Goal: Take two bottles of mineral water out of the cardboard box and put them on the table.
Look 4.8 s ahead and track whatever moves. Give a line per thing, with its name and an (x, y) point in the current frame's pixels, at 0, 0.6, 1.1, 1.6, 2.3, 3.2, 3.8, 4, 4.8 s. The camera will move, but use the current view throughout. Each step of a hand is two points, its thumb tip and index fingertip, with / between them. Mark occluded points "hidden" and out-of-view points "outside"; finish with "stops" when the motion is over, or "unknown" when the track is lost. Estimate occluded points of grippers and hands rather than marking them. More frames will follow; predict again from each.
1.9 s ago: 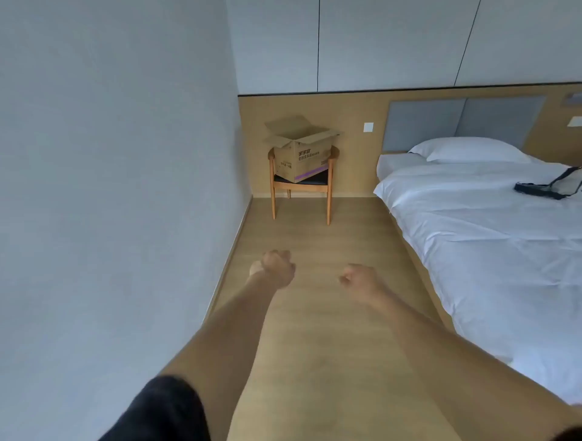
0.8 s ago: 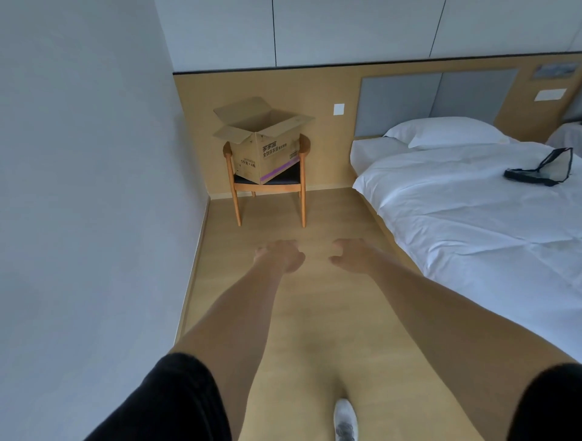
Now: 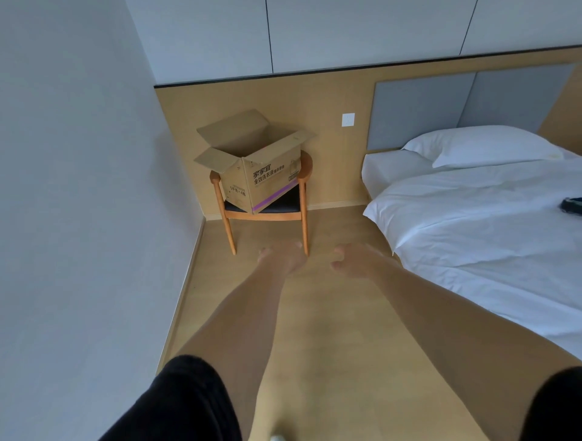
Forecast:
clear water bottle with blue cap: hidden hidden hidden hidden hidden (341, 140) (341, 140) (334, 121) (312, 128)
clear water bottle with blue cap: hidden hidden hidden hidden hidden (349, 138) (349, 138) (342, 118) (320, 124)
left hand: (299, 254)/(297, 247) (293, 230)/(294, 228) (295, 208)/(296, 208) (309, 180)/(305, 181) (331, 158)/(331, 158) (341, 137)/(341, 135) (337, 124)/(335, 118) (332, 126)/(331, 121) (314, 126)/(311, 126)
right hand: (331, 263)/(333, 247) (318, 234)/(321, 228) (316, 212)/(319, 210) (328, 182)/(329, 180) (350, 156)/(351, 155) (351, 137)/(352, 135) (348, 122)/(345, 118) (344, 125)/(339, 121) (321, 127)/(317, 125)

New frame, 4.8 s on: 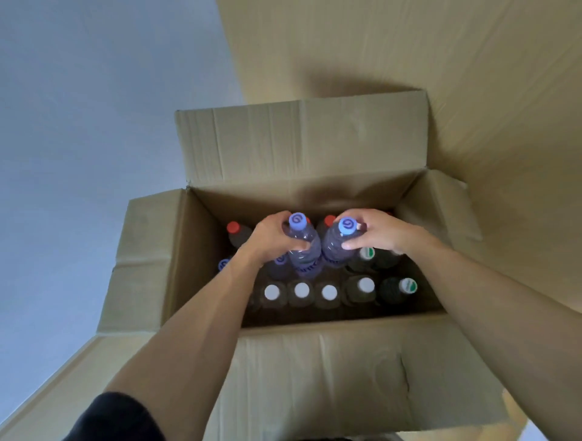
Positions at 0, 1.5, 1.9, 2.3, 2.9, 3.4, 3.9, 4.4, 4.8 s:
clear water bottle with blue cap: (304, 246) (292, 309) (290, 280) (277, 244) (254, 239) (228, 247) (198, 304) outside outside
clear water bottle with blue cap: (340, 243) (319, 307) (318, 279) (309, 243) (290, 236) (265, 235) (235, 275) (114, 401) outside
left hand: (310, 248)/(300, 234) (298, 278)/(296, 287) (296, 256)/(297, 265) (285, 218)/(279, 227) (263, 213)/(261, 221) (231, 219)/(235, 229) (198, 276)/(198, 284) outside unknown
right hand: (344, 250)/(337, 229) (306, 279)/(304, 293) (307, 258)/(305, 264) (299, 223)/(295, 234) (278, 215)/(275, 227) (249, 216)/(245, 229) (211, 266)/(214, 280) outside outside

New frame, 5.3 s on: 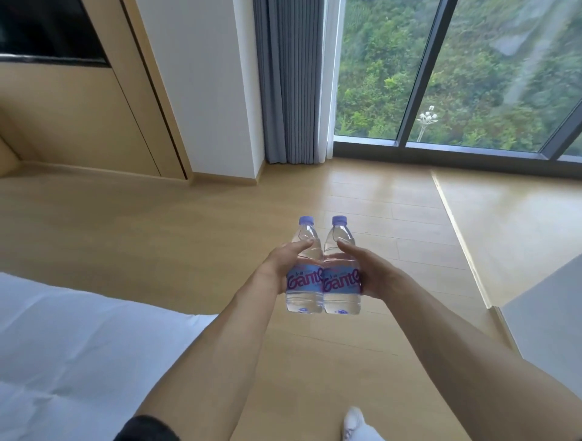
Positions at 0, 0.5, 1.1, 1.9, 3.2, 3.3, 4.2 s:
clear water bottle with blue cap: (305, 267) (236, 233) (199, 197) (116, 163) (19, 144) (1, 146) outside
clear water bottle with blue cap: (341, 267) (263, 224) (221, 189) (137, 154) (37, 138) (21, 139) outside
left hand: (316, 244)/(318, 253) (242, 210)/(239, 221) (199, 174)/(196, 189) (115, 145)/(116, 157) (11, 130)/(10, 141) outside outside
right hand: (333, 244)/(326, 262) (252, 208)/(252, 223) (208, 175)/(209, 193) (123, 144)/(129, 157) (21, 132)/(28, 142) (2, 132)/(10, 144) outside

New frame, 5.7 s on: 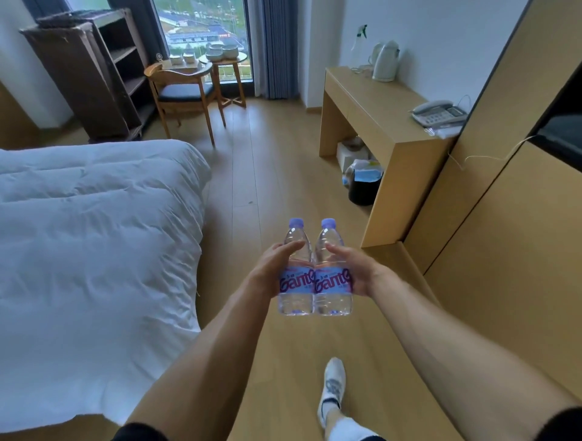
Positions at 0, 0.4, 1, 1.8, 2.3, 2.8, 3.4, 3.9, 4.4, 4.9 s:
clear water bottle with blue cap: (296, 270) (281, 221) (274, 161) (257, 114) (262, 102) (270, 84) (271, 65) (276, 56) (294, 50) (316, 49)
clear water bottle with blue cap: (331, 269) (309, 221) (295, 166) (274, 119) (276, 106) (283, 89) (282, 66) (287, 60) (303, 57) (323, 54)
left hand: (308, 244)/(304, 250) (291, 201)/(290, 207) (281, 144)/(280, 149) (262, 100)/(260, 108) (266, 91)/(264, 96) (273, 73)/(271, 78) (273, 57)/(273, 61) (278, 53)/(278, 51) (294, 49)/(295, 48) (317, 49)/(320, 45)
right hand: (321, 245)/(319, 257) (299, 200)/(297, 216) (287, 146)/(285, 163) (268, 101)/(269, 116) (271, 93)/(270, 103) (277, 77)/(277, 85) (277, 56)/(277, 62) (284, 59)/(287, 56) (300, 55)/(304, 53) (320, 53)/(326, 49)

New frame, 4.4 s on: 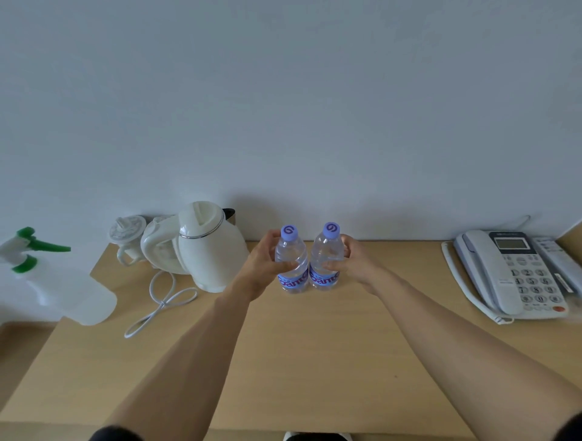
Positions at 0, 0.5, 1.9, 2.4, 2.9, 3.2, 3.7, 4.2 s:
clear water bottle with blue cap: (291, 260) (359, 212) (393, 164) (383, 166) (389, 159) (393, 158) (392, 158) (384, 154)
clear water bottle with blue cap: (327, 257) (389, 220) (391, 192) (402, 185) (408, 172) (413, 172) (413, 169) (405, 163)
left hand: (297, 269)/(289, 242) (363, 213)/(363, 189) (396, 160)/(397, 153) (386, 162)/(387, 156) (390, 155)/(392, 148) (395, 154)/(397, 148) (394, 155)/(397, 146) (386, 141)/(392, 131)
right hand: (321, 268)/(325, 244) (380, 223)/(394, 202) (388, 191)/(406, 188) (399, 184)/(417, 181) (406, 172)/(421, 166) (411, 170)/(429, 167) (409, 168)/(428, 164) (413, 160)/(431, 151)

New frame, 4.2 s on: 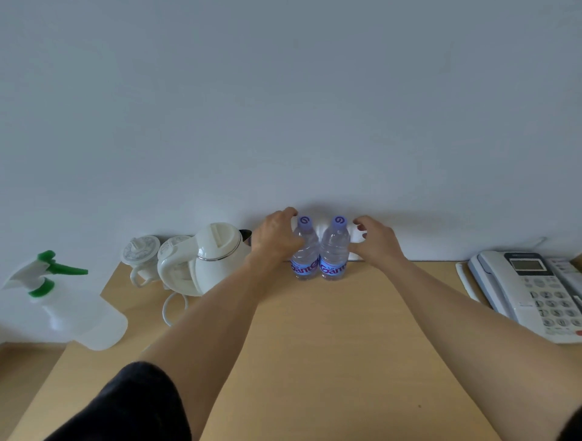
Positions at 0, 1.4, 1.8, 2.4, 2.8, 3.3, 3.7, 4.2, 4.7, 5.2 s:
left hand: (300, 232)/(295, 211) (316, 243)/(306, 229) (319, 245)/(311, 230) (329, 254)/(324, 237) (384, 268)/(378, 247) outside outside unknown
right hand: (348, 245)/(355, 222) (333, 259)/(344, 241) (335, 259)/(349, 238) (356, 274)/(375, 254) (419, 298)/(438, 276) outside outside unknown

